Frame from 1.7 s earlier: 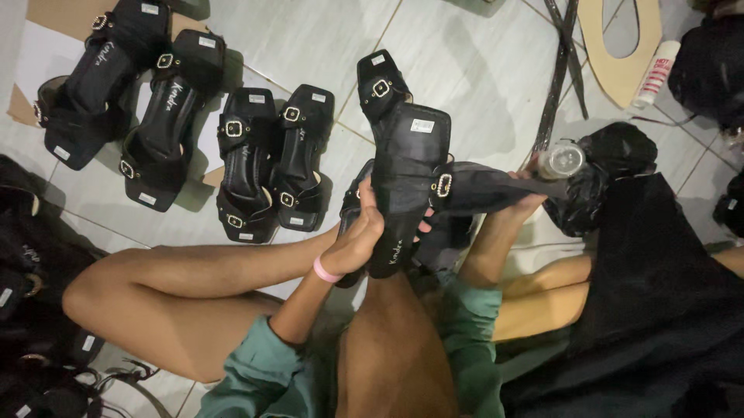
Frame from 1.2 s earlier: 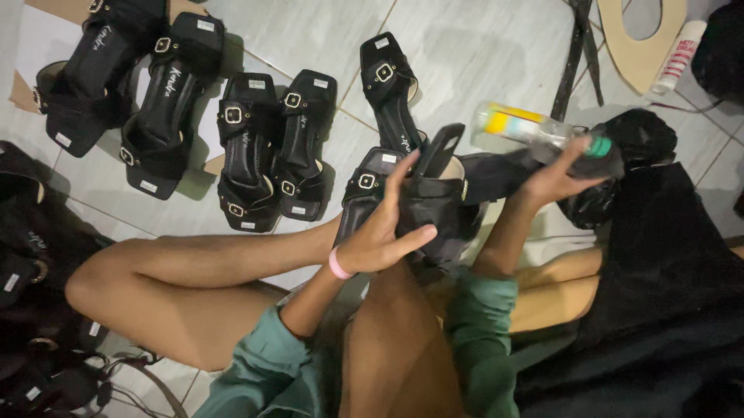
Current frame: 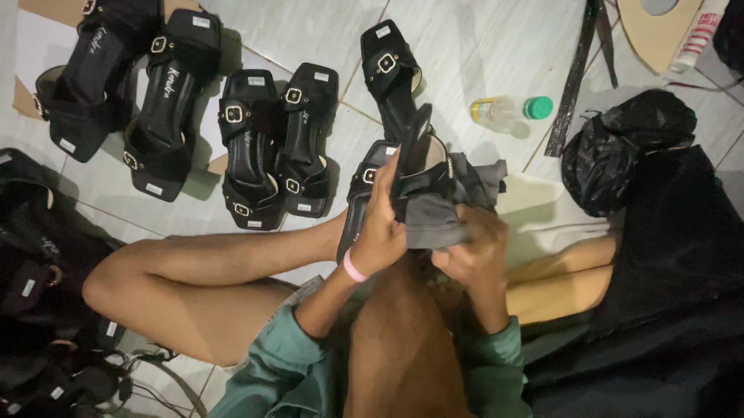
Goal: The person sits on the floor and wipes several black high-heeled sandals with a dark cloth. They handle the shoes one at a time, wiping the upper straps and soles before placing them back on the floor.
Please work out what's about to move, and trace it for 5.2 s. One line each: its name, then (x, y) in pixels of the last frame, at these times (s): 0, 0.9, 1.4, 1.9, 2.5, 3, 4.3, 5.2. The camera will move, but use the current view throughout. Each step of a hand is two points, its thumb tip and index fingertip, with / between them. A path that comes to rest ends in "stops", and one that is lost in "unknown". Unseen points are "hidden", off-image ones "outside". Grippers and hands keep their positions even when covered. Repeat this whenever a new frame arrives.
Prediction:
black slide sandal with rhinestone buckle: (416, 180) (397, 185) (398, 184) (392, 192) (391, 192) (392, 197) stops
dark gray cloth: (453, 207) (461, 196) (451, 207) (470, 207) (451, 202) (451, 199) (458, 206) (459, 215)
left hand: (411, 217)/(396, 153) (409, 221)/(396, 173) (409, 219)/(416, 191) (405, 214)/(423, 190) (402, 220)/(411, 196) (405, 226)/(412, 211) stops
right hand: (443, 236)/(456, 232) (452, 227)/(451, 215) (448, 239)/(455, 230) (478, 221)/(473, 215) (448, 229)/(461, 225) (452, 231)/(467, 221) (460, 246)/(443, 222) (456, 266)/(474, 249)

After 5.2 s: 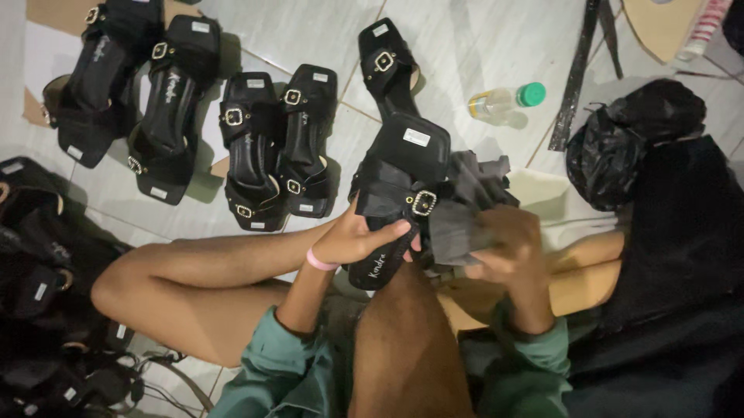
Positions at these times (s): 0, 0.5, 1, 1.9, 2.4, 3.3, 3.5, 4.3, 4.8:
black slide sandal with rhinestone buckle: (395, 200) (379, 189) (391, 202) (382, 201) (389, 200) (391, 208) (386, 209) (390, 211) (395, 216)
dark gray cloth: (465, 211) (472, 204) (462, 198) (453, 206) (444, 212) (454, 196) (462, 197) (465, 202) (456, 202)
left hand: (409, 227)/(416, 207) (380, 201)/(396, 185) (394, 218)/(409, 203) (381, 211)/(397, 193) (387, 213)/(390, 184) (388, 223)/(403, 207) (380, 227)/(400, 211) (387, 236)/(402, 220) (391, 240)/(406, 228)
right hand: (462, 263)/(481, 246) (483, 237)/(489, 228) (455, 235)/(453, 220) (439, 253)/(440, 243) (429, 266)/(437, 251) (442, 230)/(443, 212) (438, 246)/(443, 229) (460, 239)/(465, 224) (444, 241)/(458, 225)

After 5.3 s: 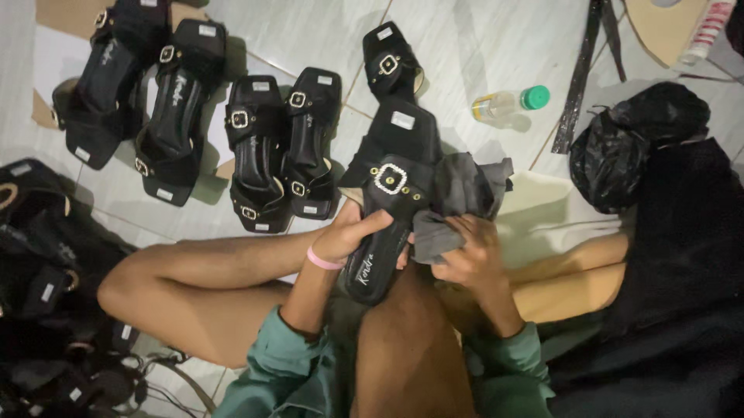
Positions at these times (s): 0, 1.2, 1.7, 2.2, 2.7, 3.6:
black slide sandal with rhinestone buckle: (389, 200) (381, 191) (388, 208) (383, 181) (411, 184) (403, 179)
left hand: (389, 214)/(404, 201) (376, 197)/(401, 194) (370, 223)/(405, 214) (396, 208)/(390, 184) (411, 213)/(393, 148) (410, 220)/(370, 155)
right hand: (436, 252)/(444, 238) (447, 244)/(450, 232) (440, 267)/(453, 245) (470, 219)/(474, 207) (451, 224)/(447, 209) (437, 226)/(441, 219)

